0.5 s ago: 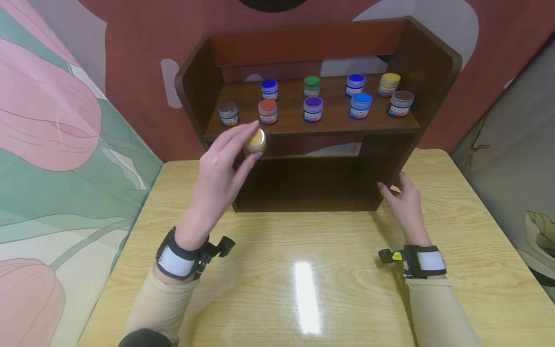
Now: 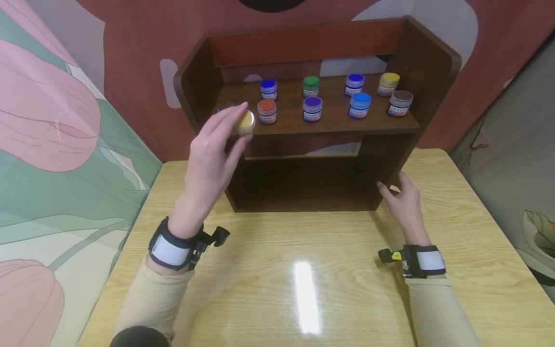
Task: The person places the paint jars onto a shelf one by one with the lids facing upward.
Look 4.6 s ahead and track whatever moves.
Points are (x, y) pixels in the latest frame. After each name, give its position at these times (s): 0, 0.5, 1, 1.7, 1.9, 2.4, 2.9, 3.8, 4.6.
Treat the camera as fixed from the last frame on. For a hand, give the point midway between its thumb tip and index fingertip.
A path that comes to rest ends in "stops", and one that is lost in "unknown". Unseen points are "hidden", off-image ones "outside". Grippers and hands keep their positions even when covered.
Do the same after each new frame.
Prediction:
yellow-lidded paint jar: (245, 122) (237, 104) (233, 93) (232, 82) (231, 80) (234, 81) (237, 84) (239, 87) hidden
left hand: (252, 119) (244, 100) (240, 89) (238, 78) (236, 77) (240, 78) (242, 83) stops

